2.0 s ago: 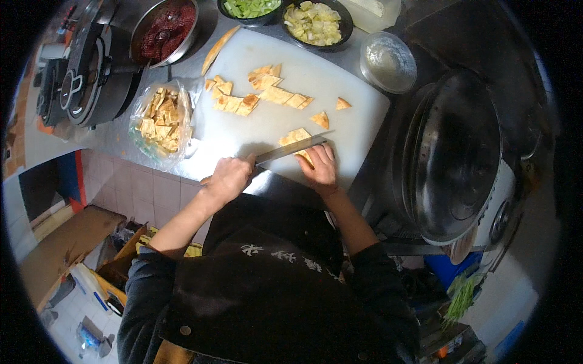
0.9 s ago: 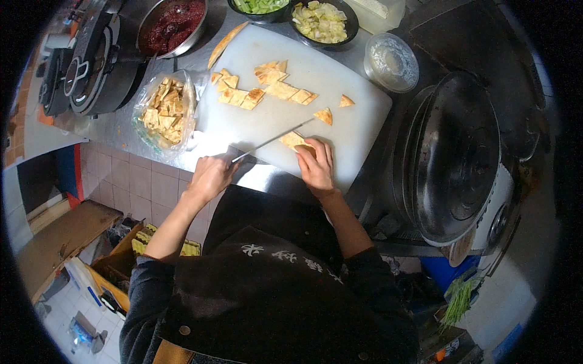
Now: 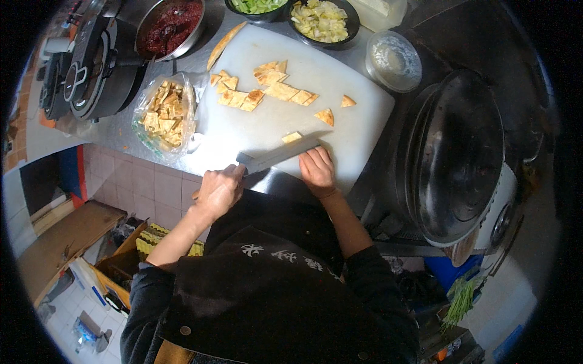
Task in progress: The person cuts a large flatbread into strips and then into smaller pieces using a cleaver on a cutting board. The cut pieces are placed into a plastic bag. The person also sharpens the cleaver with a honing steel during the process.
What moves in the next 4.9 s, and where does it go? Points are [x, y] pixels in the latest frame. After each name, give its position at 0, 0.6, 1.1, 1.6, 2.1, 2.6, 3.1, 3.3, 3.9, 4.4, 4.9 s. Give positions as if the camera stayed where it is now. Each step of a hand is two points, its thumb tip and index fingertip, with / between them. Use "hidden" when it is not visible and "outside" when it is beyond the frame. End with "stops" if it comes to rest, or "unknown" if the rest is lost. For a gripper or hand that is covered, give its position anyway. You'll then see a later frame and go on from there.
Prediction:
cleaver with wooden handle: [281, 154] [285, 150] [313, 134] [302, 161] [333, 146] [314, 171] [336, 158] [330, 146] [170, 159] [185, 128] [83, 172]
flat strip of flatbread: [294, 139] [296, 140] [295, 138] [304, 147] [305, 146] [307, 149] [305, 148] [296, 131] stops
small bunch of flatbread pieces: [235, 94] [235, 94] [235, 94] [235, 94] [235, 94] [235, 94] [235, 94] [235, 94] [245, 111] [253, 125] [169, 135]
left hand: [234, 181]/[242, 167] [225, 186]/[238, 172] [264, 164]/[263, 156] [236, 188]/[246, 178] [272, 168]/[273, 162] [242, 191]/[257, 178] [274, 177]/[274, 172] [282, 169]/[276, 166] [220, 179]/[220, 197] [251, 154]/[249, 170] [194, 173]/[194, 190]
right hand: [302, 157]/[301, 153] [301, 158]/[302, 157] [304, 162]/[302, 154] [305, 166]/[311, 164] [305, 166]/[306, 160] [312, 174]/[314, 169] [310, 172]/[313, 167] [313, 161]/[314, 154] [215, 96]/[211, 78] [242, 124]/[243, 102] [166, 142]/[162, 124]

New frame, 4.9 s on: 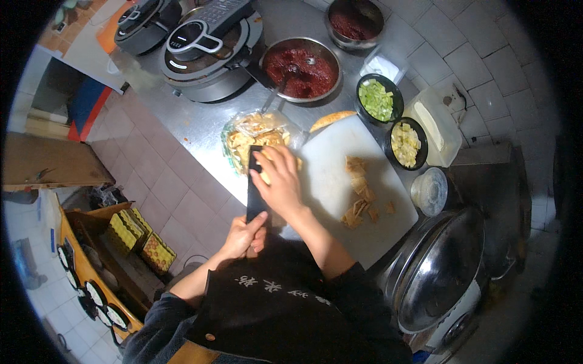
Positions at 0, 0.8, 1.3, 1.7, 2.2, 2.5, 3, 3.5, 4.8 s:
cleaver with wooden handle: [257, 182] [282, 174] [316, 152] stops
clear plastic bag of flatbread pieces: [256, 138] [256, 138] [256, 138] [256, 138] [256, 143] [255, 149] [266, 152] [270, 146] [277, 144]
left hand: [267, 213]/[259, 227] [256, 221]/[253, 204] [294, 202]/[302, 178] [243, 207]/[246, 192] [272, 184]/[266, 166] [227, 182]/[230, 178] [225, 183]/[230, 178] [233, 190]/[236, 186] [367, 179]/[369, 177]
right hand: [256, 172]/[261, 155] [301, 222]/[301, 219] [344, 215]/[361, 204] [303, 167]/[313, 145] [277, 116]/[278, 116] [302, 101]/[296, 108] [315, 132]/[317, 133] [330, 108]/[322, 104] [369, 185]/[372, 178]

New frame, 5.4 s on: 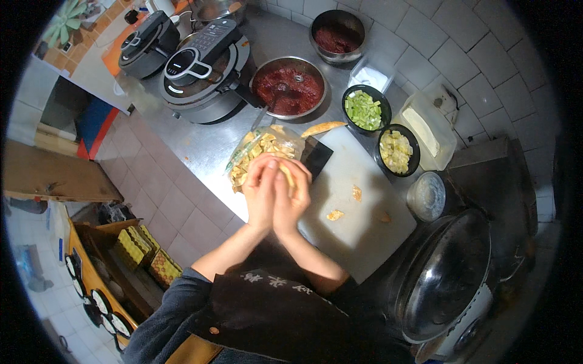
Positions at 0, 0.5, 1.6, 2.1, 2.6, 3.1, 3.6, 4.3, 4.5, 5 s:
cleaver with wooden handle: [316, 155] [316, 155] [316, 155] [316, 155] [305, 169] [324, 198] [330, 215] [340, 204] [335, 207] [333, 217]
curved flatbread crust strip: [323, 127] [323, 127] [323, 127] [316, 129] [343, 143] [339, 214] [329, 206] [329, 203] [326, 200] [332, 207]
large bunch of flatbread pieces: [284, 175] [265, 177] hidden hidden hidden hidden hidden hidden hidden hidden
left hand: [273, 164]/[279, 161] [250, 167]/[252, 158] [275, 193]/[272, 177] [282, 229]/[285, 207] [283, 223]/[278, 199] [293, 220]/[285, 220] [282, 233]/[284, 229] [295, 218]/[299, 212] [285, 225]/[292, 217] [279, 234]/[287, 223]
right hand: [279, 173]/[285, 162] [285, 199]/[285, 187] [274, 186]/[272, 176] [328, 132]/[324, 117] [349, 158]/[351, 147] [346, 225]/[353, 216] [331, 219]/[333, 212] [332, 217]/[333, 212] [334, 218]/[336, 212] [333, 220]/[335, 216]

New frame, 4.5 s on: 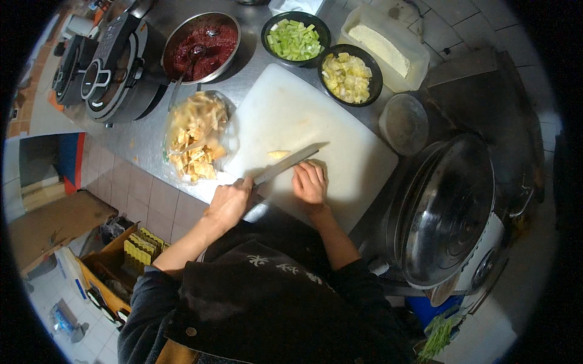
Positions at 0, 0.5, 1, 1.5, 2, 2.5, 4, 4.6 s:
cleaver with wooden handle: [286, 163] [284, 175] [296, 171] [310, 172] [241, 165] [221, 178] [288, 126] [288, 126]
curved flatbread crust strip: [281, 155] [291, 161] [291, 159] [296, 163] [288, 158] [217, 182] hidden hidden
left hand: [242, 194]/[247, 184] [237, 206]/[244, 192] [256, 194]/[256, 187] [268, 192]/[267, 183] [241, 190]/[239, 205] [229, 214]/[227, 229] [215, 257]/[214, 258] [187, 303]/[188, 303]
right hand: [296, 172]/[297, 166] [297, 174]/[297, 170] [310, 183]/[309, 177] [311, 182]/[310, 177] [300, 155]/[307, 141] [216, 186]/[218, 170] [270, 178]/[274, 177] [249, 212]/[266, 219]

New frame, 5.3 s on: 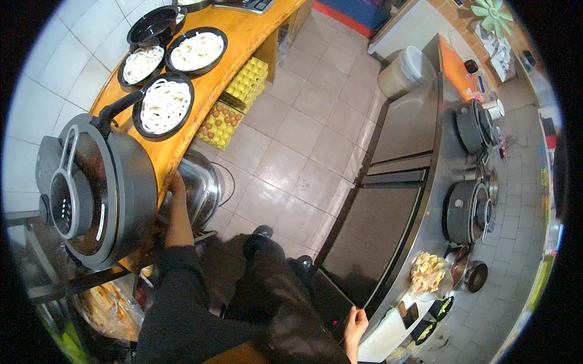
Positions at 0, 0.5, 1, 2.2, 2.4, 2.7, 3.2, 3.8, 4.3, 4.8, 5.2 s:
cleaver with wooden handle: [411, 315] [411, 315] [411, 315] [429, 321] [418, 317] [384, 291] [428, 308] [383, 279] [423, 316] [375, 287] [426, 308]
red and black knife sharpener: hidden [331, 223] [385, 357] [399, 321] [399, 317] [407, 317] [399, 303] [419, 310] [404, 304] [413, 313] [397, 310]
left hand: [177, 164]/[168, 163] [306, 250]/[302, 245] [384, 322]/[388, 320] [401, 324]/[402, 323] [388, 315]/[389, 315] [348, 292]/[346, 291] [394, 312]/[392, 313] [342, 284]/[339, 282] [395, 317]/[392, 317] [337, 289]/[334, 288] [393, 310]/[388, 312]
right hand: [357, 310]/[353, 322] [338, 299]/[340, 290] [384, 351]/[378, 354] [387, 336]/[381, 331] [386, 331]/[382, 327] [392, 330]/[387, 327] [384, 321]/[386, 313] [404, 326]/[400, 323] [388, 322]/[389, 316] [398, 329]/[397, 324] [383, 329]/[384, 323]

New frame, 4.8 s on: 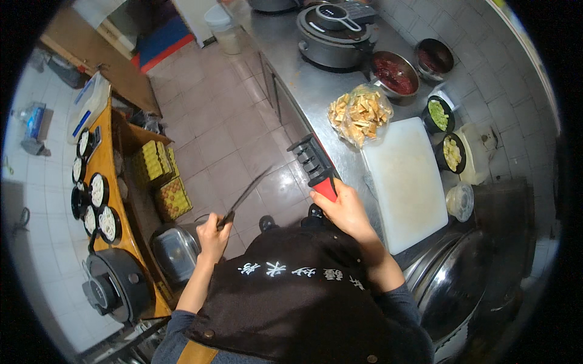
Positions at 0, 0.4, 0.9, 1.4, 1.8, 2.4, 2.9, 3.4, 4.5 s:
cleaver with wooden handle: [250, 188] [291, 156] [261, 180] [270, 187] [275, 190] [224, 205] [207, 280] [267, 294] [271, 284]
red and black knife sharpener: [314, 167] [283, 183] [305, 174] [294, 168] [280, 178] [227, 214] [182, 201] hidden hidden
left hand: [231, 218]/[223, 220] [252, 192]/[241, 199] [240, 217]/[233, 220] [246, 215]/[238, 219] [258, 223]/[251, 229] [225, 239]/[219, 246] [226, 296]/[226, 304] [285, 295]/[296, 300] [291, 275]/[302, 275]
right hand: [311, 195]/[318, 191] [288, 211]/[298, 203] [307, 201]/[314, 194] [303, 196]/[309, 189] [292, 202]/[298, 194] [242, 233]/[249, 221] [192, 214]/[201, 207] [159, 237]/[160, 233] [190, 314]/[194, 317]

